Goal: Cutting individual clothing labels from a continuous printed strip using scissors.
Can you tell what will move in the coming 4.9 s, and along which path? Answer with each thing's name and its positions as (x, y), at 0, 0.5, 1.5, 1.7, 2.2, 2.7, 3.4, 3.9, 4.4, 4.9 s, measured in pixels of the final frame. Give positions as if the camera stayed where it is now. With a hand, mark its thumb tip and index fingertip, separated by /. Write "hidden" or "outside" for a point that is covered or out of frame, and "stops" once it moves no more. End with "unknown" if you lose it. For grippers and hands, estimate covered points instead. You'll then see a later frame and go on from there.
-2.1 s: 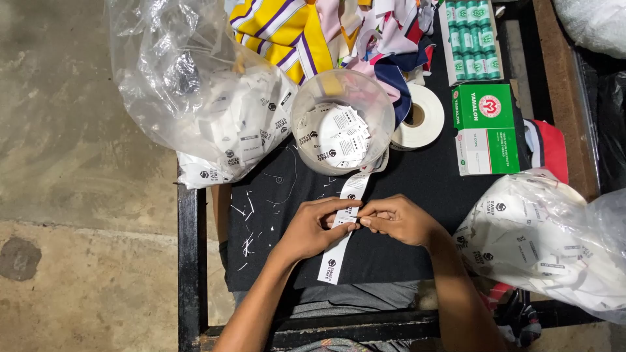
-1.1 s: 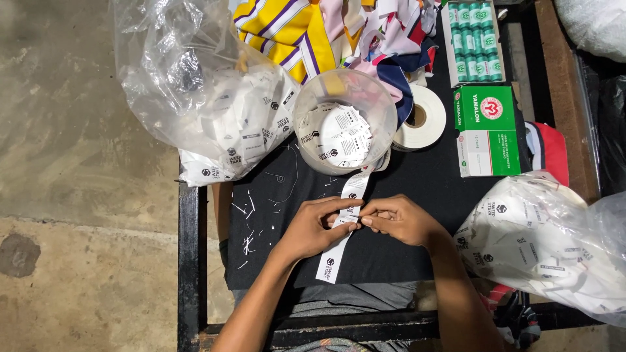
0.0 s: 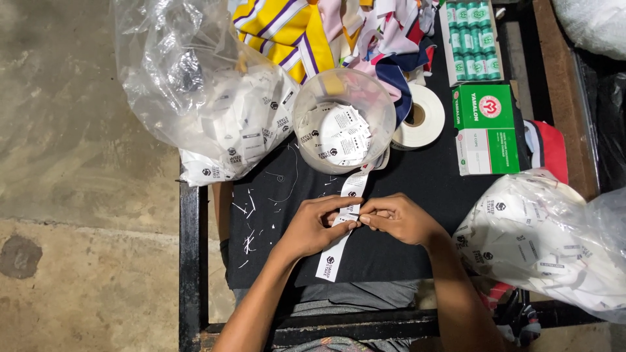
red-handled thread snips: (360, 215) (359, 215) (357, 216) (357, 215) hidden hidden hidden hidden (376, 209) (396, 194)
left hand: (353, 224)/(362, 198) (353, 224)/(361, 198) (353, 224)/(361, 198) (353, 225)/(361, 198) (353, 224)/(362, 200) (352, 226)/(361, 201) (352, 228)/(362, 200) (352, 228)/(362, 200) (354, 225)/(363, 197) (335, 229)/(343, 202)
right hand: (364, 218)/(358, 225) (364, 217)/(358, 223) (363, 218)/(356, 224) (362, 219)/(357, 223) (361, 220)/(355, 224) (363, 221)/(356, 225) (360, 221)/(354, 224) (359, 222)/(355, 229) (381, 214)/(371, 210) (382, 197)/(379, 183)

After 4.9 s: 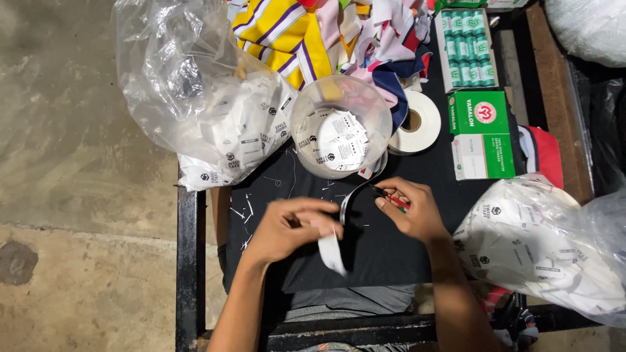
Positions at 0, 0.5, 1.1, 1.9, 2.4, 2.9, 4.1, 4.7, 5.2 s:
red-handled thread snips: (392, 198) (389, 198) (388, 197) (388, 197) (388, 196) (387, 196) (434, 175) (386, 200) (384, 203)
long white printed label strip: (348, 198) (348, 198) (348, 198) (348, 198) (348, 198) (348, 198) (363, 205) (366, 211) (360, 204)
white printed clothing label: (331, 250) (332, 144) (330, 152) (335, 154) (337, 149) (341, 151) (337, 139) hidden hidden
left hand: (332, 233)/(340, 206) (368, 93)/(381, 84) (348, 131)/(357, 138) (337, 123)/(352, 105) (327, 129)/(329, 122) (328, 138)/(337, 132) (356, 266)/(349, 256) (374, 284)/(339, 271) (359, 229)/(338, 215)
right hand: (378, 201)/(375, 188) (375, 199)/(375, 187) (376, 199)/(373, 189) (374, 196)/(374, 186) (375, 197)/(373, 188) (376, 198)/(374, 187) (414, 169)/(426, 143) (365, 207)/(382, 216) (360, 205)/(363, 211)

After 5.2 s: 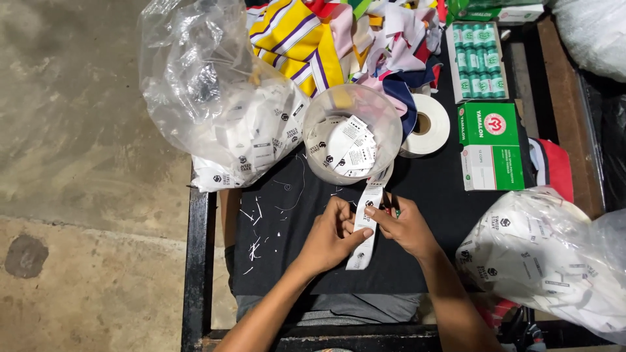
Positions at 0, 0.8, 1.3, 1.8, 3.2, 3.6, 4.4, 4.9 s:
red-handled thread snips: (393, 208) (381, 210) (377, 211) (378, 224) (372, 224) stops
long white printed label strip: (369, 208) (352, 203) (351, 202) (354, 203) (360, 201) stops
left hand: (367, 233)/(347, 219) (357, 221)/(363, 208) (355, 223)/(358, 202) (357, 228)/(361, 212) (360, 233)/(365, 211) (356, 232)/(362, 206) stops
right hand: (369, 209)/(371, 215) (386, 216)/(371, 205) (386, 215)/(366, 208) (379, 231)/(364, 224) (379, 228)/(366, 227) (374, 228)/(359, 227) stops

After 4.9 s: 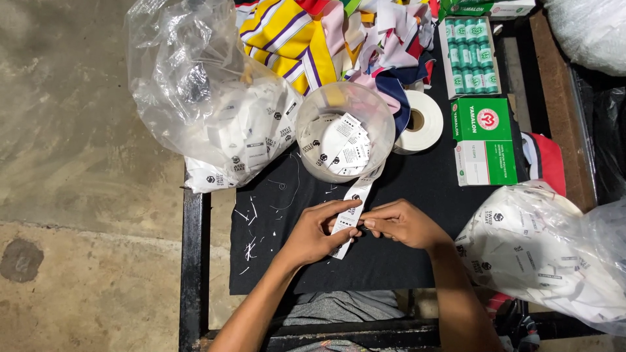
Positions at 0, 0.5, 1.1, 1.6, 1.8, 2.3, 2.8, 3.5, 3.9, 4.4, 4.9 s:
right hand: (369, 223)/(353, 221) (368, 223)/(352, 221) (368, 223)/(353, 220) (368, 223)/(353, 219) (367, 223)/(352, 222) (367, 224)/(351, 221) (367, 224)/(354, 225) (365, 223)/(353, 224) (365, 224)/(354, 227) (360, 225)/(359, 236) (358, 226)/(361, 238)

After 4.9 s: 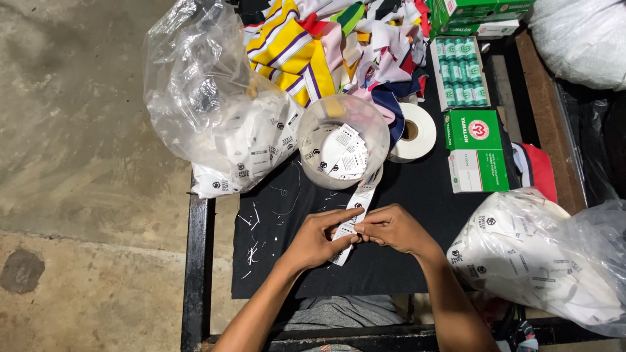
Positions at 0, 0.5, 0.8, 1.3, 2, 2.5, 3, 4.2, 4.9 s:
right hand: (356, 229)/(360, 241) (356, 229)/(360, 241) (354, 230)/(360, 241) (357, 230)/(355, 235) (355, 230)/(361, 240) (357, 229)/(364, 242) (355, 229)/(364, 241) (353, 230)/(362, 241) (368, 239)/(358, 232)

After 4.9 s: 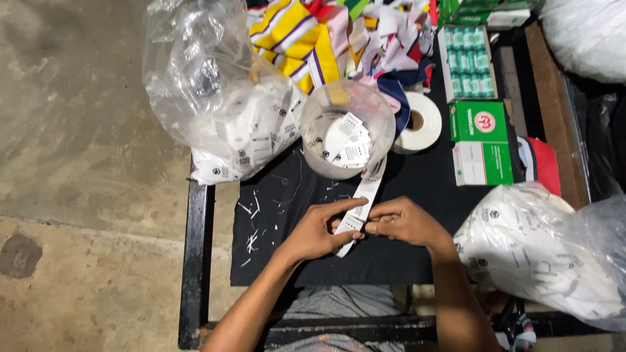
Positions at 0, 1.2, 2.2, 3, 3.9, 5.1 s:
red-handled thread snips: hidden (377, 219) (396, 245) (365, 231) (388, 213) (378, 228)
white printed clothing label: hidden (349, 241) (343, 260) (344, 263) (353, 228) (355, 241)
left hand: (356, 235)/(364, 200) (356, 247)/(369, 201) (352, 249)/(353, 257) (354, 251)/(356, 259) (343, 220)/(350, 201) (335, 135)/(345, 123)
right hand: (370, 230)/(360, 224) (377, 225)/(367, 219) (369, 232)/(361, 238) (364, 230)/(361, 240) (366, 227)/(366, 228) (361, 247)/(361, 246)

